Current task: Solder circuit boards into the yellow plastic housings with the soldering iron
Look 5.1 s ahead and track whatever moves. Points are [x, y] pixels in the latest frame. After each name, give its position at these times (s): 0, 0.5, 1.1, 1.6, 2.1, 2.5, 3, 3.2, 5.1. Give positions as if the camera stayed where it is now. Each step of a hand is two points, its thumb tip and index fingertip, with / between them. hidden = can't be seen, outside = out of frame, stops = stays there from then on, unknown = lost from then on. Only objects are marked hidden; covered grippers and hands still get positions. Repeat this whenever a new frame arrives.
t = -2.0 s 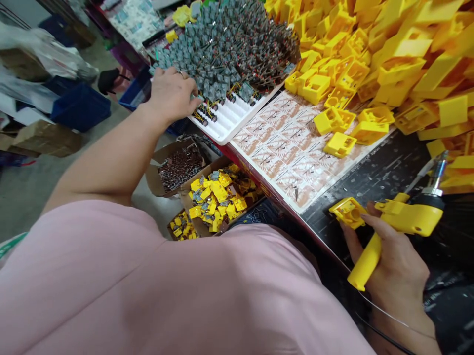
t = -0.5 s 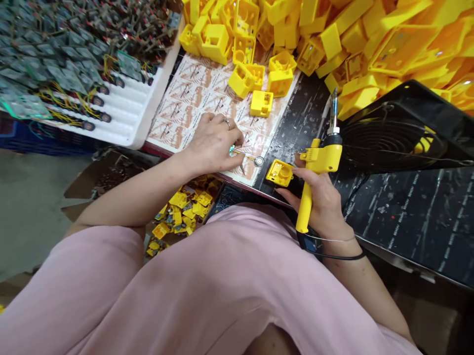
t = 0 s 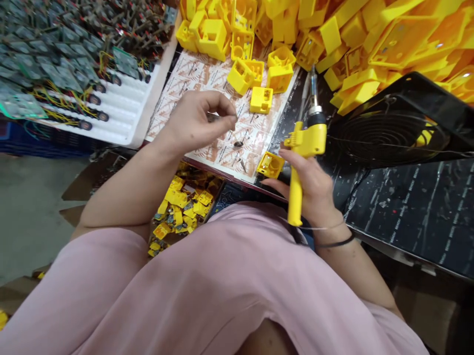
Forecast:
yellow soldering iron: [307, 141] [308, 168] [308, 199] [305, 200] [336, 192] [328, 192] [317, 192] [309, 191] [381, 166]
yellow plastic housing: [261, 100] [261, 100] [261, 100] [261, 100] [261, 100] [261, 100] [261, 100] [261, 100] [261, 158]
yellow plastic housing: [239, 77] [239, 77] [239, 77] [239, 77] [239, 77] [239, 77] [239, 77] [239, 77] [253, 137]
yellow plastic housing: [254, 72] [254, 72] [254, 72] [254, 72] [254, 72] [254, 72] [254, 72] [254, 72] [271, 128]
left hand: [235, 127]/[236, 129] [258, 161]/[256, 165] [257, 162]/[253, 165] [256, 162]/[253, 165] [258, 162]/[253, 165] [259, 159]/[258, 159] [259, 157]/[255, 159] [258, 158]/[255, 160] [267, 170]/[271, 142]

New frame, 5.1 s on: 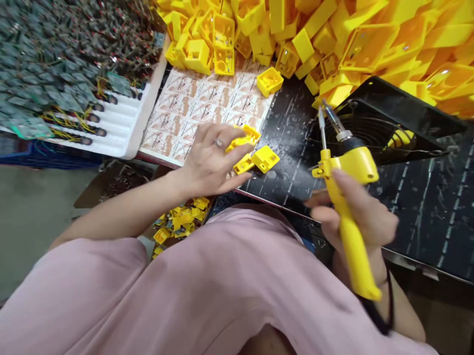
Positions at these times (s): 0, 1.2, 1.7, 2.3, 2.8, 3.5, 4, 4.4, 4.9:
yellow soldering iron: [350, 169] [276, 147] [303, 154] [275, 154] [273, 155] [271, 154] [285, 153] [308, 169] [314, 188]
yellow plastic housing: [244, 164] [237, 172] [252, 175] [246, 172] stops
yellow plastic housing: [265, 159] [265, 172] [278, 182] [266, 179] [265, 180] [262, 179] [268, 180] stops
yellow plastic housing: [236, 144] [236, 116] stops
green circuit board with wires: [32, 128] [32, 128] [32, 128] [28, 129] [25, 129] [102, 102] [212, 163] [213, 162] hidden
left hand: [251, 175]/[254, 148] [231, 180]/[239, 164] [247, 184]/[244, 168] [48, 102]/[62, 109] [19, 113]/[23, 116] [101, 85]/[114, 81] [200, 147]/[198, 149] [220, 164]/[223, 147] [228, 160]/[229, 165]
right hand: [301, 195]/[303, 174] [264, 181]/[260, 165] [271, 190]/[272, 167] [253, 181]/[249, 163] [255, 178]/[246, 162] [255, 177]/[247, 161] [253, 182]/[255, 171] [277, 193]/[280, 189] [283, 227]/[293, 186]

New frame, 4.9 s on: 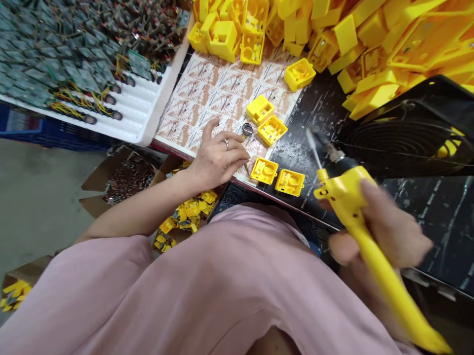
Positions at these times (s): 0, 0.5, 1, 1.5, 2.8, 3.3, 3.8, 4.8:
yellow soldering iron: [348, 194] [324, 196] [306, 197] [300, 196] [311, 203] [301, 203] [303, 167] [307, 107]
yellow plastic housing: [272, 130] [272, 130] [272, 130] [272, 130] [272, 130] [272, 130] [272, 130] [282, 143]
left hand: [247, 156]/[245, 161] [251, 160]/[251, 163] [257, 157]/[253, 162] [257, 158]/[255, 163] [252, 166]/[249, 171] [255, 166]/[247, 170] [255, 167]/[248, 169] [234, 145]/[238, 143]

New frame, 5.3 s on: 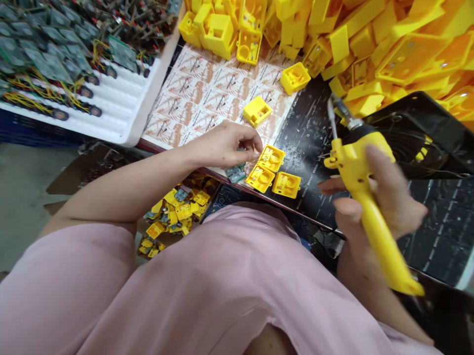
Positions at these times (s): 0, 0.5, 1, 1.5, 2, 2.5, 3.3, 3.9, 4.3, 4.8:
yellow soldering iron: [320, 148] [337, 189] [312, 190] [325, 190] [327, 185] [331, 188] [328, 184] [324, 180] [334, 176] [347, 170]
yellow plastic housing: [260, 178] [260, 178] [260, 178] [260, 178] [260, 178] [260, 178] [260, 178] [260, 178] [260, 178] [250, 187]
yellow plastic housing: [271, 158] [271, 158] [271, 158] [271, 158] [271, 158] [271, 158] [271, 158] [271, 158] [271, 158] [257, 162]
left hand: [251, 155]/[257, 155] [252, 154]/[255, 156] [254, 153]/[254, 156] [255, 152]/[255, 154] [256, 141]/[256, 143] [251, 157]/[243, 160] [257, 147]/[256, 147] [259, 147]/[257, 150] [259, 147]/[257, 150] [245, 196]/[268, 178]

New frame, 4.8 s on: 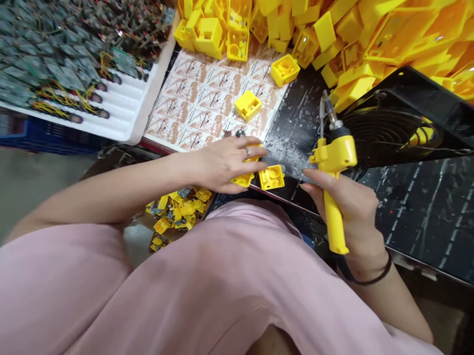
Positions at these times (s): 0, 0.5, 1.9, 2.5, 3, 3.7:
yellow soldering iron: [335, 156] [311, 144] [324, 150] [319, 147] [299, 138] [293, 144]
yellow plastic housing: [272, 177] [275, 170] [284, 171] [280, 171] [275, 169] [272, 169]
yellow plastic housing: [248, 105] [254, 105] [265, 162] [259, 163] stops
left hand: [240, 188]/[263, 171] [255, 115]/[263, 101] [249, 162]/[280, 147] [120, 75]/[92, 51] [98, 68]/[107, 80] unknown
right hand: [303, 187]/[304, 170] [270, 181]/[279, 163] [278, 178]/[294, 157] [273, 175]/[291, 149] [262, 172]/[270, 145] [267, 171]/[266, 152]

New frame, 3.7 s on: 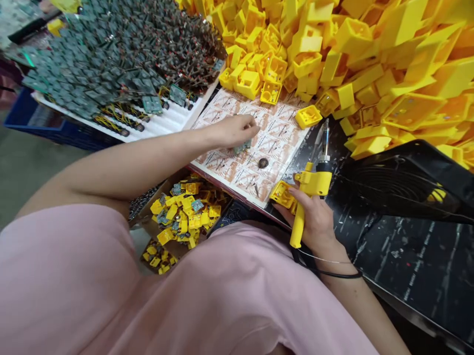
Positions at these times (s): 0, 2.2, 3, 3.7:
yellow soldering iron: [314, 182] [333, 232] [332, 231] [330, 228]
yellow plastic housing: [292, 202] [305, 210] stops
right hand: [284, 201]/[289, 186] [330, 244]/[351, 226] [329, 246]/[339, 257] [324, 242]/[377, 228]

